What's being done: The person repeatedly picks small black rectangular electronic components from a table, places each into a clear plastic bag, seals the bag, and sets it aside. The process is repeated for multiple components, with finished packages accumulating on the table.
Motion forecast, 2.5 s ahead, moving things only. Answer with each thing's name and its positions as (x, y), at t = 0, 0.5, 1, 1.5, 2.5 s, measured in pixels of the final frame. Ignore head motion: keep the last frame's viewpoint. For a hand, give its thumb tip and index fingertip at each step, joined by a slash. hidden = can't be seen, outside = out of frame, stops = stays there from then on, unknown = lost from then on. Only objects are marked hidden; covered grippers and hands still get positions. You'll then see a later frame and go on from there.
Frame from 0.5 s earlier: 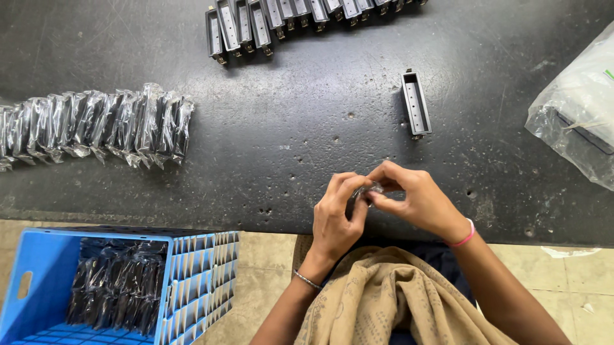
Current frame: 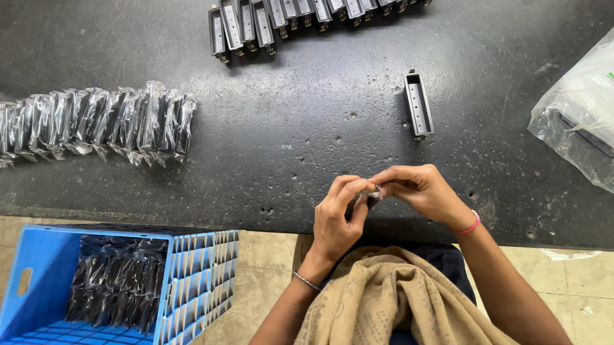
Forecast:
black component in clear plastic bag: (366, 197) (368, 195) (369, 199) (309, 138) (115, 97)
left hand: (365, 196)/(370, 183) (361, 196)/(365, 182) (363, 198)/(370, 182) (301, 138)/(299, 127) (123, 81)/(106, 65)
right hand: (383, 190)/(372, 182) (379, 192)/(371, 179) (383, 195)/(374, 183) (374, 187)/(368, 166) (374, 187)/(369, 180)

